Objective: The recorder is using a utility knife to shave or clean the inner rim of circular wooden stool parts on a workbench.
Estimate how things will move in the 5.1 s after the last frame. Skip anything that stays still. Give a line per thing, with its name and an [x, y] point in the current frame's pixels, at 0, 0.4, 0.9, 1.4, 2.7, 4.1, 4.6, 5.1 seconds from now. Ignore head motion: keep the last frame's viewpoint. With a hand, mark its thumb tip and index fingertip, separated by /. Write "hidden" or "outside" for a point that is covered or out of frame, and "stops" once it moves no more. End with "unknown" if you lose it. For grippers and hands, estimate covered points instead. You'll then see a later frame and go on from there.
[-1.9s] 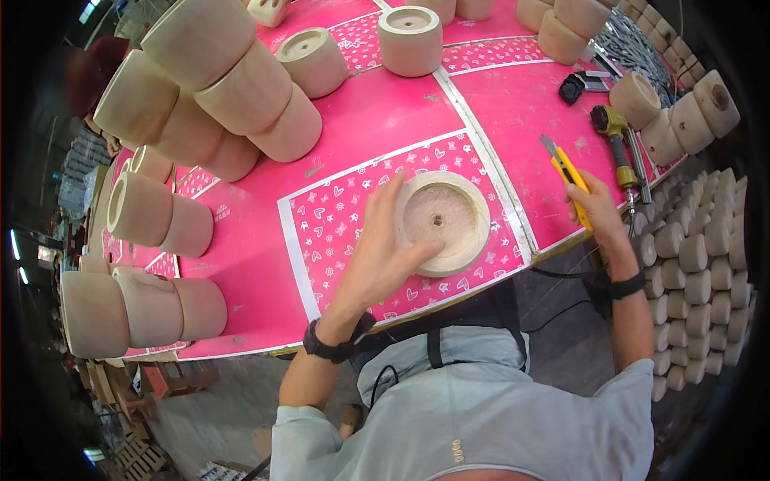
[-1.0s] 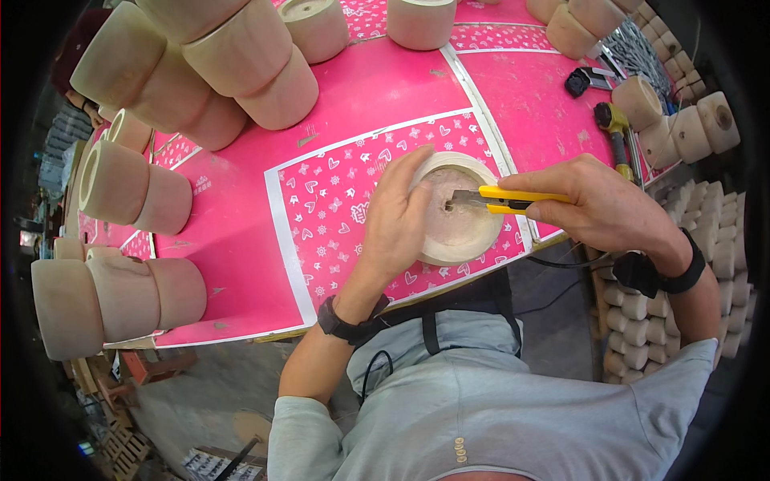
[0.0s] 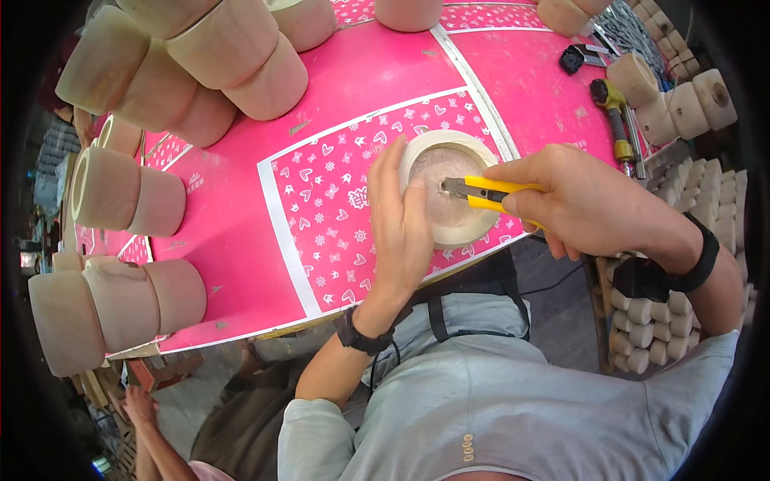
round wooden stool part with rough recess: [448, 190] [447, 194] [445, 202] [447, 204] [449, 214] [440, 214] stops
yellow utility knife: [493, 194] [507, 196] [498, 210] [510, 208] [505, 221] [487, 225] [500, 224] [495, 231]
left hand: [419, 182]/[402, 142] [404, 175]/[392, 142] [406, 189]/[398, 158] [404, 200]/[382, 163] [408, 195]/[409, 165] [403, 211]/[411, 176] [390, 217]/[379, 176] [389, 213]/[385, 178]
right hand: [523, 205]/[511, 207] [545, 205]/[521, 193] [534, 218]/[511, 205] [547, 218]/[520, 184] [545, 242]/[517, 206] [528, 235]/[492, 211] [538, 235]/[508, 208] [524, 240]/[495, 213]

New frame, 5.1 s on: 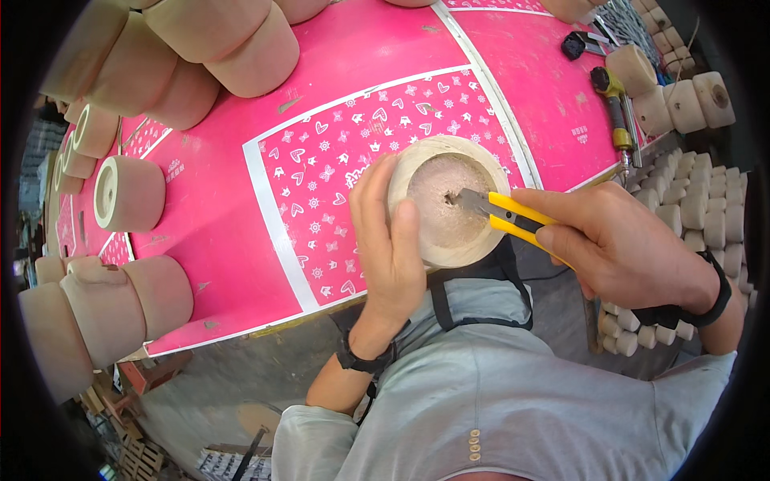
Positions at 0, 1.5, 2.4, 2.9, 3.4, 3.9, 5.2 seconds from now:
round wooden stool part with rough recess: [449, 201] [439, 194] [443, 195] [443, 194] [443, 194] [447, 198] [372, 173]
yellow utility knife: [517, 219] [527, 164] [514, 165] [509, 164] [494, 175] [513, 186] [550, 125]
left hand: [398, 198]/[391, 159] [427, 143]/[425, 120] [427, 146]/[433, 130] unknown
right hand: [550, 229]/[515, 199] [576, 174]/[545, 140] [557, 175]/[521, 142] [556, 164]/[522, 141] [552, 170]/[519, 149] [560, 189]/[535, 173] [553, 148]/[560, 129]

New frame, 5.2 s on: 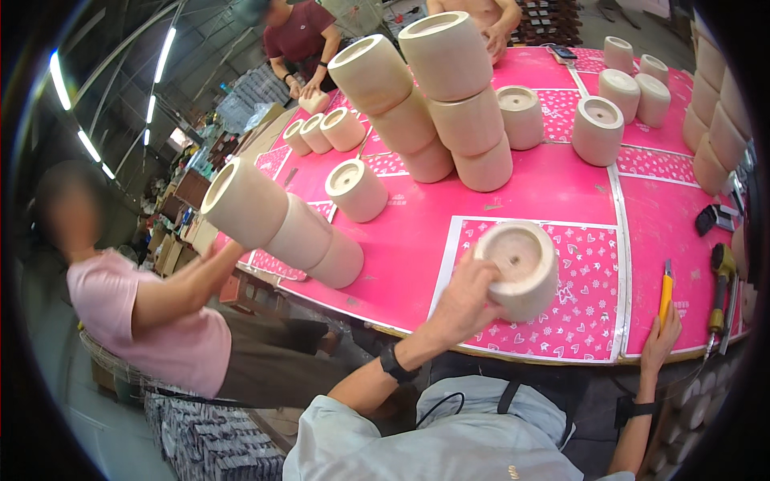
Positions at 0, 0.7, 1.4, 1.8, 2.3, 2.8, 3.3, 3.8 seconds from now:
round wooden stool part with rough recess: [517, 269] [404, 191] stops
left hand: [502, 312]/[502, 279] [408, 209]/[392, 190] [546, 229]/[545, 218] [562, 241]/[563, 220] [563, 246]/[561, 226] [556, 237]/[555, 215] [552, 233]/[552, 211] [561, 254]/[563, 232]
right hand: [660, 319]/[673, 302] [663, 321]/[675, 306] [655, 317]/[670, 302] [658, 315]/[674, 301] [660, 319]/[675, 306] [666, 341]/[679, 333] [630, 377]/[638, 374] [614, 367]/[622, 364]

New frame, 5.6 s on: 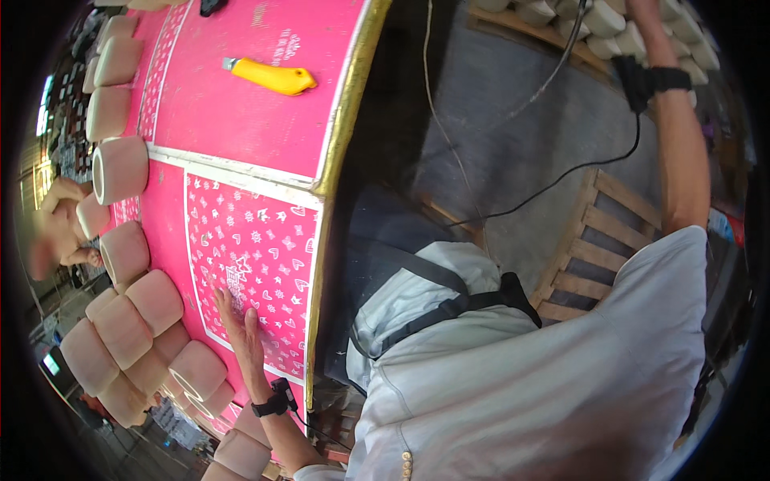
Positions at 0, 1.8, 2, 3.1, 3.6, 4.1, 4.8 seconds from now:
yellow utility knife: [271, 77] [271, 77] [271, 77] [271, 77] [271, 77] [271, 77] [281, 28]
left hand: [251, 305]/[223, 287] [253, 299]/[229, 278] [242, 308]/[212, 286] [254, 351]/[241, 345] [284, 404]/[281, 402] [264, 326]/[256, 317] [253, 295]/[246, 282]

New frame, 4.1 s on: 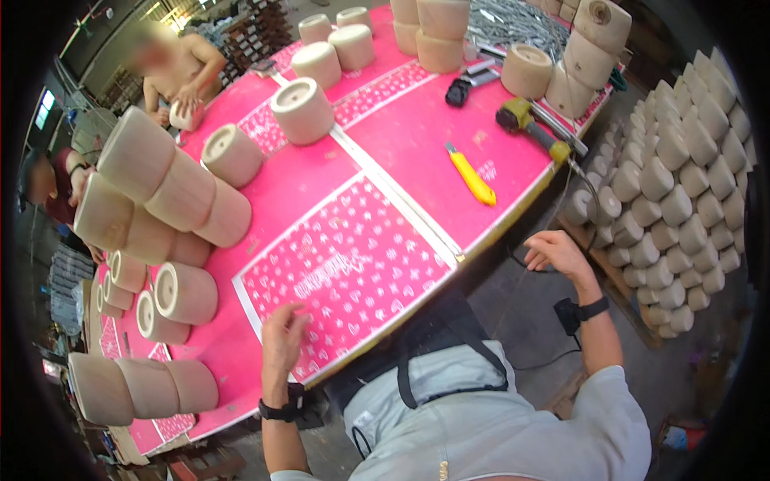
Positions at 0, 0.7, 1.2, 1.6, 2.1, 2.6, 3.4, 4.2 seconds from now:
yellow utility knife: [472, 176] [476, 158] [489, 143] [499, 153] stops
round wooden stool part: [302, 111] [302, 111] [302, 111] [302, 111] [302, 111] [318, 112] [211, 375] [204, 374]
left hand: [304, 320]/[302, 309] [332, 290]/[331, 278] [351, 244]/[349, 232] [328, 188]/[319, 172] [351, 228]/[319, 197] [366, 220]/[331, 187] [366, 255]/[354, 247] [295, 91]/[283, 96]
right hand: [531, 241]/[526, 248] [485, 172]/[480, 156] [489, 162]/[488, 140] [445, 114]/[443, 104] [329, 87]/[339, 90] [330, 84]/[338, 93] [206, 355]/[205, 341] [381, 26]/[390, 37]

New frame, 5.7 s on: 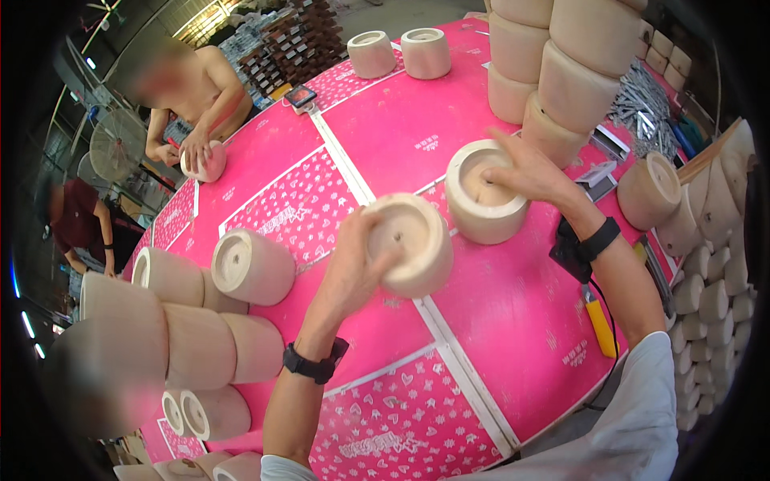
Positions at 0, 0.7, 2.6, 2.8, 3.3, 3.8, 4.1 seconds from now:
yellow utility knife: [599, 322] [599, 322] [609, 333] [603, 301] [516, 295] [523, 304] [523, 304]
round wooden stool part: [407, 244] [337, 393] [384, 457] [389, 457] [387, 454] stops
round wooden stool part: [487, 191] [426, 351] [476, 376] stops
small black wrapped object: [570, 233] [570, 233] [570, 233] [570, 233] [570, 233] [572, 217] [581, 209]
left hand: [399, 250]/[385, 215] [301, 394]/[287, 355] [356, 458]/[340, 430] [356, 459]/[340, 431] [342, 457]/[326, 428] [340, 457]/[324, 427] [336, 455]/[319, 426]
right hand: [487, 167]/[488, 126] [446, 317]/[450, 287] [606, 350]/[603, 333] [588, 325]/[591, 310] [520, 297]/[534, 278] [560, 228]/[558, 224] [571, 222]/[569, 217]

